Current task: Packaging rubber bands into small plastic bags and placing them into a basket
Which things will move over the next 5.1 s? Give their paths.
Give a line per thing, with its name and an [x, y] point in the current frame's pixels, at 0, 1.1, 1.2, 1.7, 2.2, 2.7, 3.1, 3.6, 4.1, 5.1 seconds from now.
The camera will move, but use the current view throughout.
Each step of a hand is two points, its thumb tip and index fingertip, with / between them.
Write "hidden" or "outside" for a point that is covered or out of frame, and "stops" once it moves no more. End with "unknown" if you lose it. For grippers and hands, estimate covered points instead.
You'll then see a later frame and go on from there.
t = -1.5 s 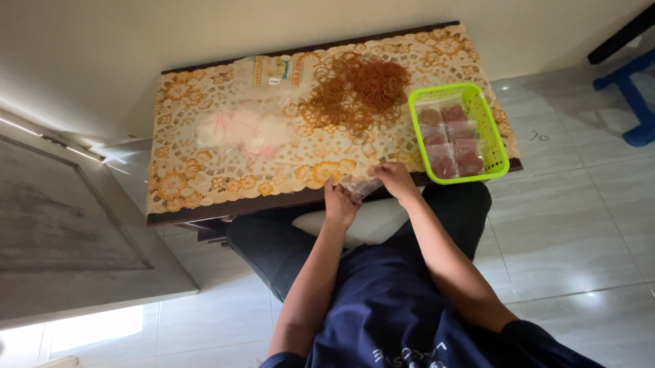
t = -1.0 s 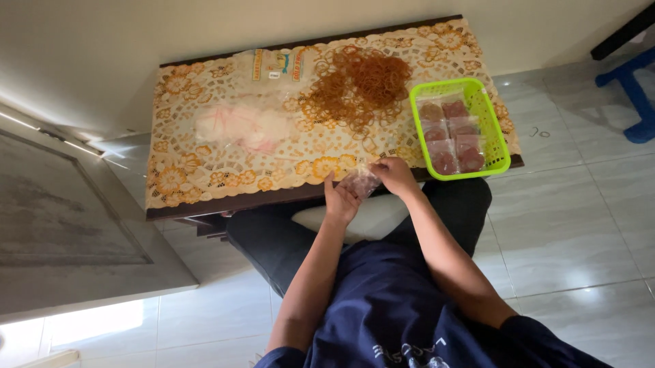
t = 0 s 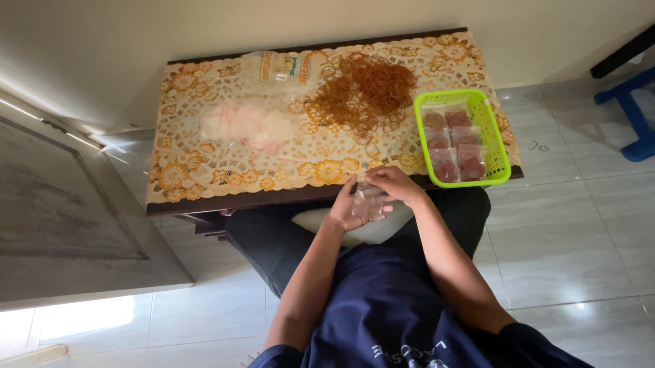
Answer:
small clear plastic bag: [368, 202] [339, 149] [339, 148] [337, 144] [337, 144] [337, 146] [340, 143] [342, 146] [342, 147] [342, 174]
small bunch of brown rubber bands: hidden [378, 133] [377, 137] [376, 141] [375, 144] [372, 141] [368, 146] [367, 149] [367, 148] [363, 181]
left hand: [354, 173]/[386, 188] [322, 134]/[350, 136] [322, 134]/[350, 134] [322, 129]/[349, 131] [322, 130]/[351, 133] [324, 129]/[353, 134] [330, 126]/[356, 135] [330, 129]/[357, 136] [333, 127]/[359, 137] [330, 156]/[355, 160]
right hand: [362, 176]/[365, 183] [373, 134]/[374, 130] [370, 131]/[371, 129] [373, 134]/[377, 134] [372, 142]/[374, 138] [368, 136]/[370, 137] [366, 142]/[366, 142] [365, 142]/[367, 142] [364, 142]/[366, 142] [364, 177]/[364, 182]

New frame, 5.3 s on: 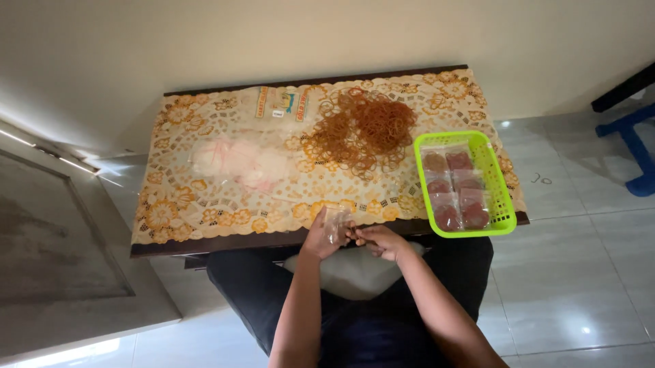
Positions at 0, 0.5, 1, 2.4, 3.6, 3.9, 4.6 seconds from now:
small clear plastic bag: [336, 225] [345, 232] [355, 231] [362, 238] [361, 218] [363, 222] [356, 228]
small bunch of brown rubber bands: [354, 233] [367, 236] [388, 205] hidden hidden hidden hidden
left hand: [325, 206]/[351, 211] [331, 213]/[359, 221] [344, 213]/[375, 222] [366, 220]/[373, 231] [368, 219]/[364, 217] [359, 217]/[356, 218] [362, 220]/[360, 222]
right hand: [356, 231]/[356, 236] [367, 233]/[366, 236] [384, 206]/[382, 205] [360, 233]/[360, 238] [372, 205]/[355, 211] [385, 202]/[361, 214] [365, 218]/[354, 210]

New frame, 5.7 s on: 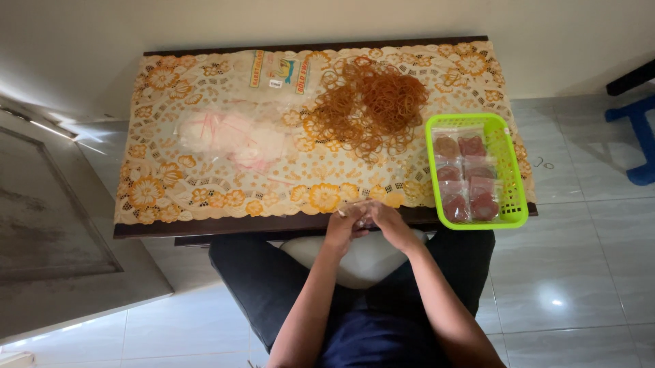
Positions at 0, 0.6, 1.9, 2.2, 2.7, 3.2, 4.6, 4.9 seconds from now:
small clear plastic bag: [359, 215] [359, 214] [368, 207] [366, 213] [366, 209] [337, 161] [336, 168] [337, 168]
small bunch of brown rubber bands: hidden hidden hidden hidden [392, 185] [368, 139] [366, 135] [368, 131]
left hand: [365, 207]/[362, 210] [359, 201]/[360, 202] [338, 197]/[365, 199] [347, 198]/[370, 206] [339, 183]/[351, 194] [317, 137]/[347, 141] [312, 152]/[343, 150] [313, 152]/[344, 150]
right hand: [369, 206]/[356, 196] [366, 207]/[356, 207] [396, 197]/[387, 205] [381, 206]/[378, 206] [398, 177]/[393, 171] [366, 138]/[373, 126] [362, 132]/[368, 128] [371, 126]/[372, 124]

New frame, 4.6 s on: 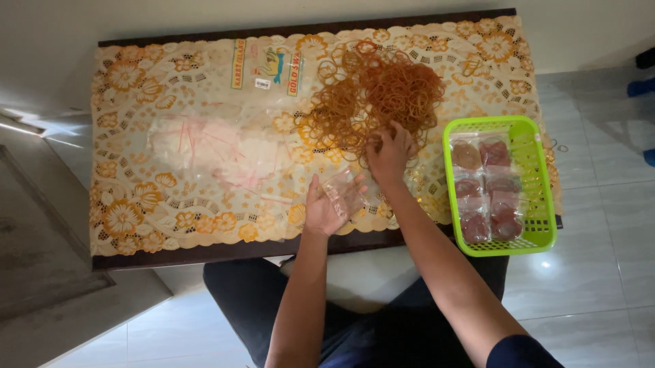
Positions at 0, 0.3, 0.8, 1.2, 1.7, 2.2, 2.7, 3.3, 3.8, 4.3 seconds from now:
small clear plastic bag: [343, 192] [344, 193] [345, 196] [343, 195] [341, 199] [347, 215] [349, 222] [344, 223] [346, 224] [351, 216]
small bunch of brown rubber bands: [375, 144] [377, 142] [390, 144] [379, 159] [376, 188] [378, 208] [380, 209] [371, 228] [369, 232] [412, 205]
left hand: [314, 175]/[350, 170] [315, 175]/[351, 171] [315, 178]/[350, 174] [315, 176]/[351, 171] [317, 176]/[354, 170] [325, 192]/[365, 189] [333, 195]/[371, 195] [319, 194]/[361, 189] [324, 194]/[363, 191] [332, 199]/[364, 191]
right hand: [370, 141]/[377, 136] [381, 136]/[382, 134] [391, 136]/[392, 131] [379, 155]/[381, 147] [377, 192]/[377, 178] [380, 208]/[377, 196] [382, 206]/[380, 195] [376, 223]/[372, 231] [368, 234]/[365, 237] [424, 185]/[417, 190]

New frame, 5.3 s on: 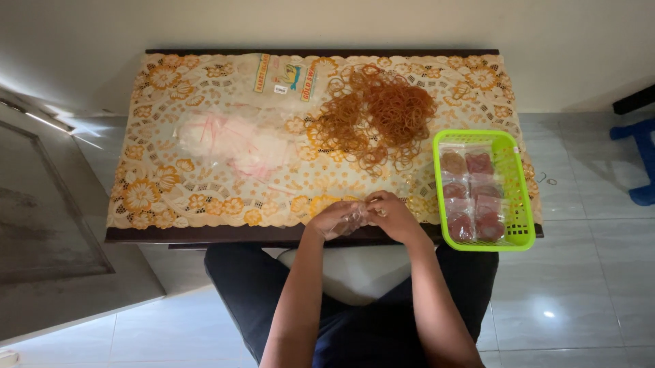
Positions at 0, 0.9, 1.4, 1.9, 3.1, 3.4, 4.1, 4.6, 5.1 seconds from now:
small clear plastic bag: [353, 217] [356, 212] [357, 201] [364, 194] [361, 198] [360, 194] [363, 194] [363, 191] [372, 197]
small bunch of brown rubber bands: [372, 210] [362, 210] [357, 211] [356, 211] [357, 214] [356, 207] [360, 205] [361, 200] [372, 197]
left hand: [357, 200]/[365, 205] [362, 190]/[376, 196] [359, 200]/[349, 195] [369, 205]/[360, 194] [368, 210]/[365, 210] [355, 204]/[357, 206] [357, 204]/[362, 206] [361, 203]/[362, 202] [351, 201]/[354, 196]
right hand: [365, 211]/[364, 212] [356, 210]/[356, 212] [376, 188]/[361, 193] [392, 204]/[365, 183] [369, 206]/[374, 187] [365, 207]/[360, 191] [361, 207]/[358, 197] [361, 207]/[361, 198] [384, 196]/[381, 194]

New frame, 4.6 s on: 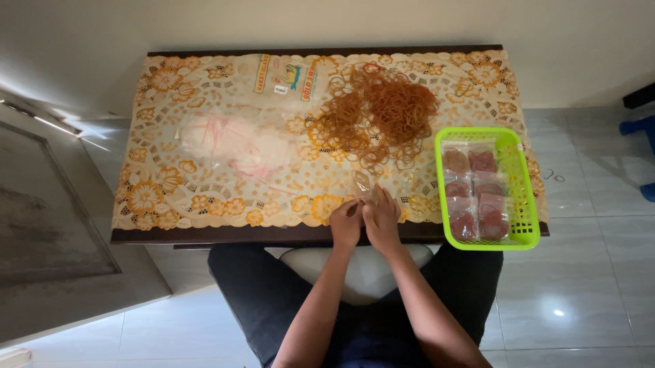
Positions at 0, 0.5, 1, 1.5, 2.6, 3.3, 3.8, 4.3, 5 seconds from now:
small clear plastic bag: [364, 190] [373, 196] [380, 201] [363, 217] [361, 222] stops
small bunch of brown rubber bands: [362, 199] [373, 196] [381, 205] [363, 221] [361, 229] stops
left hand: [362, 202]/[363, 201] [352, 200]/[355, 195] [313, 196]/[343, 189] [356, 210]/[360, 203] [373, 209]/[369, 205] [368, 211]/[364, 208] stops
right hand: [362, 206]/[363, 197] [385, 195]/[383, 193] [399, 187]/[388, 189] [375, 206]/[367, 201] [369, 206]/[370, 203] [368, 210]/[369, 209] stops

